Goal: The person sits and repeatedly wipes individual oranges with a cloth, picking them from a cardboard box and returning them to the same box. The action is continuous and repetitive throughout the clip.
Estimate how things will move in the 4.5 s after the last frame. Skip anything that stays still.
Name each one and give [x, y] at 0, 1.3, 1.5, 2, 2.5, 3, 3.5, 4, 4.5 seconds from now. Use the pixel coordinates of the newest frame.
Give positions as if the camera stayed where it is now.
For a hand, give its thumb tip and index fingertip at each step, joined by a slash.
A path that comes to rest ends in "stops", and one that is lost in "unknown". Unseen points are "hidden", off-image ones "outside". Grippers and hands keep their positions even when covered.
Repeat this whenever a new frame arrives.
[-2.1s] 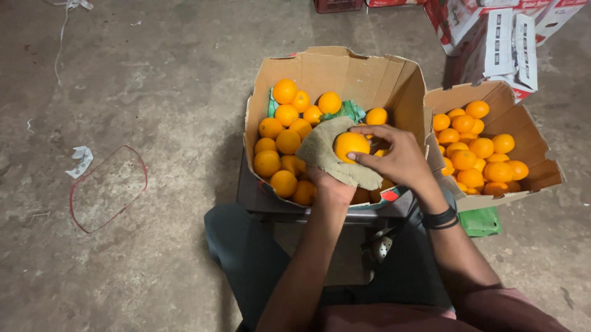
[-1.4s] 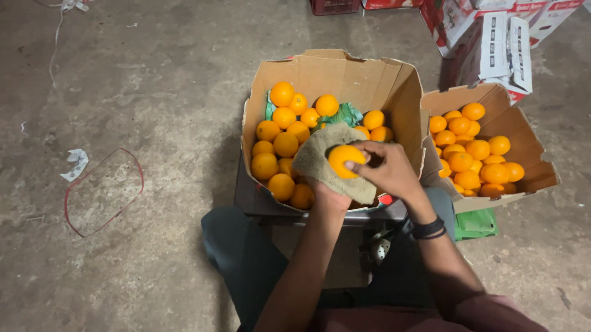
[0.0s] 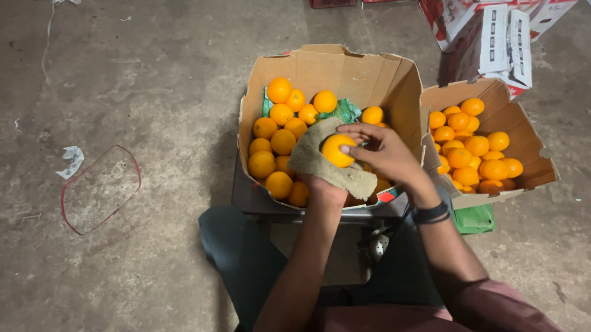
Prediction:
left hand: [304, 144]/[339, 128] [303, 138]/[328, 123] [309, 135]/[332, 124] [314, 137]/[337, 125] [309, 144]/[333, 128] [312, 141]/[334, 126] [306, 150]/[329, 133] [301, 150]/[324, 131] [306, 143]/[330, 127]
right hand: [344, 152]/[339, 132] [337, 151]/[339, 125] [343, 148]/[341, 130] [349, 157]/[349, 132] [352, 156]/[349, 132] [349, 159]/[353, 130] [347, 165]/[346, 138] [348, 162]/[344, 134] [351, 162]/[352, 136]

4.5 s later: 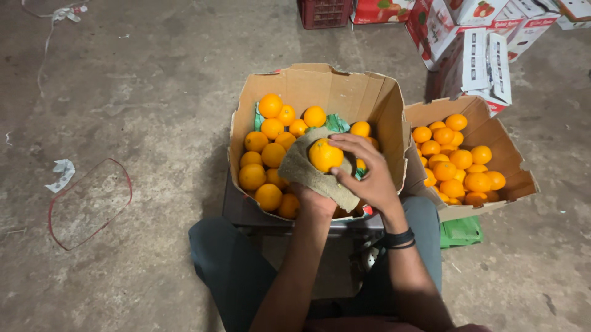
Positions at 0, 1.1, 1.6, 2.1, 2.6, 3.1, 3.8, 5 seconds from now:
left hand: [293, 152]/[315, 137] [301, 151]/[328, 138] [296, 148]/[326, 134] [302, 147]/[325, 135] [293, 152]/[320, 136] [292, 154]/[313, 135] [294, 149]/[318, 143] [290, 152]/[312, 135]
right hand: [332, 170]/[333, 145] [331, 170]/[333, 143] [323, 161]/[328, 138] [324, 173]/[325, 140] [314, 170]/[327, 137] [316, 169]/[321, 139] [325, 154]/[325, 155] [326, 161]/[329, 141]

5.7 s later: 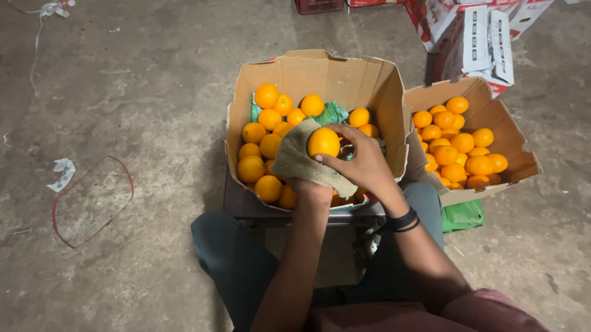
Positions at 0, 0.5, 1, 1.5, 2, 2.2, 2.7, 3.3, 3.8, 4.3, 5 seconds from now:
beige cloth: [298, 158] [300, 158] [301, 159] [297, 158] [298, 159] [300, 160] [297, 162] [299, 160] [300, 162] [299, 156] [312, 159]
orange: [323, 145] [329, 149] [329, 149] [322, 145] [325, 147] [326, 153] [322, 152] [326, 155] [326, 153] [325, 147] [490, 121]
left hand: [283, 149]/[306, 129] [285, 151]/[305, 131] [287, 150]/[306, 131] [286, 147]/[305, 128] [285, 149]/[300, 131] [290, 146]/[311, 131] [287, 147]/[315, 130] [296, 142]/[324, 132] [296, 148]/[310, 135] [288, 150]/[306, 131] [284, 161]/[301, 141]
right hand: [320, 159]/[327, 130] [324, 153]/[329, 130] [325, 151]/[330, 131] [317, 156]/[324, 128] [322, 155]/[324, 129] [321, 160]/[318, 142] [318, 157]/[318, 139] [325, 150]/[320, 142] [321, 165]/[325, 135] [319, 161]/[330, 129] [489, 114]/[512, 103]

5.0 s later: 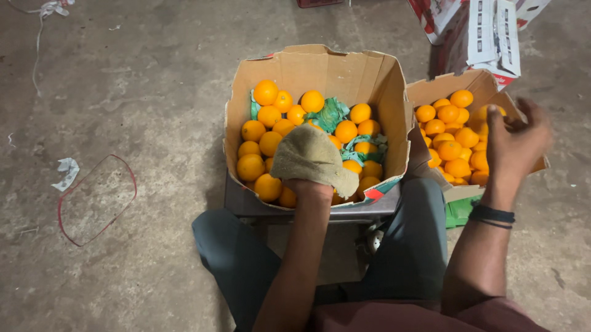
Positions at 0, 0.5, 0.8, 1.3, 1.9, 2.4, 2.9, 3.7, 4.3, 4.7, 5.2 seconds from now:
beige cloth: [309, 159] [307, 163] [308, 161] [296, 158] stops
orange: [489, 117] [465, 119] stops
orange: [312, 101] [308, 103] [309, 112] [309, 133] [323, 148] [318, 155] [325, 163] [319, 148] [315, 146] [315, 160] [322, 158]
left hand: [281, 161]/[298, 140] [277, 158]/[295, 140] [279, 157]/[295, 139] [279, 144]/[296, 126] [287, 144]/[306, 128] [293, 144]/[318, 134] [323, 141]/[348, 140] [285, 153]/[307, 133] [285, 146]/[307, 129] [300, 139]/[326, 131] [299, 137]/[326, 126]
right hand: [488, 110]/[512, 98] [313, 104]/[294, 100] [305, 108]/[291, 103] [328, 132]/[323, 102] [324, 155]/[330, 132] [320, 168]/[322, 140] [331, 164]/[326, 146] [319, 154]/[333, 134] [320, 153]/[322, 128] [322, 162]/[314, 136] [320, 165]/[313, 136]

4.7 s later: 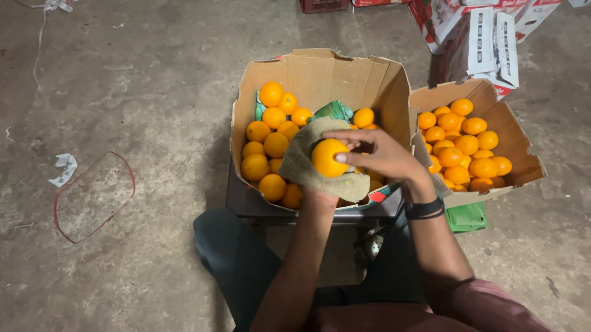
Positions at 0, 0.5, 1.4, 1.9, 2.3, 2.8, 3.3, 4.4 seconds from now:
orange: [331, 158] [338, 157] [330, 135] [337, 141] [331, 150] [334, 159] [336, 159] [341, 155]
left hand: [312, 137]/[338, 130] [311, 135]/[338, 125] [297, 138]/[319, 121] [299, 134]/[326, 118] [303, 141]/[327, 123] [311, 141]/[337, 127] [311, 144]/[339, 131] [312, 136]/[337, 126]
right hand: [337, 160]/[328, 135] [335, 163]/[328, 135] [325, 149]/[334, 117] [329, 146]/[345, 120] [334, 143]/[333, 124] [340, 151]/[337, 131] [343, 159]/[335, 139] [338, 157]/[337, 144]

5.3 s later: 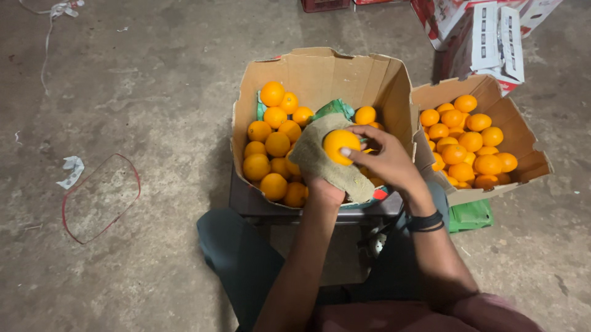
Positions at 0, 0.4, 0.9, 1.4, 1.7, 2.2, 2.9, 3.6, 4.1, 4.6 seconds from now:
beige cloth: [314, 156] [318, 157] [315, 160] [312, 162] [307, 163] [311, 157] [304, 163] [301, 163] [299, 157] [301, 157]
orange: [342, 147] [468, 103] hidden hidden hidden hidden hidden hidden hidden hidden
orange: [364, 147] [364, 147] [354, 137] [344, 126] [322, 144] [334, 147] [328, 149] [324, 154] [322, 145] [323, 145]
left hand: [310, 138]/[339, 126] [293, 147]/[311, 132] [287, 157]/[299, 137] [284, 159]/[298, 138] [293, 144]/[320, 127] [296, 145]/[314, 130] [293, 149]/[314, 132] [300, 143]/[323, 132] [287, 148]/[312, 126] [288, 146]/[312, 127]
right hand: [344, 153]/[346, 138] [448, 109]/[485, 91] [353, 165]/[352, 152] [352, 148]/[346, 116] [334, 169]/[323, 131] [335, 146]/[344, 125] [332, 165]/[331, 136] [329, 161]/[326, 142] [324, 159]/[322, 130] [324, 154]/[324, 133]

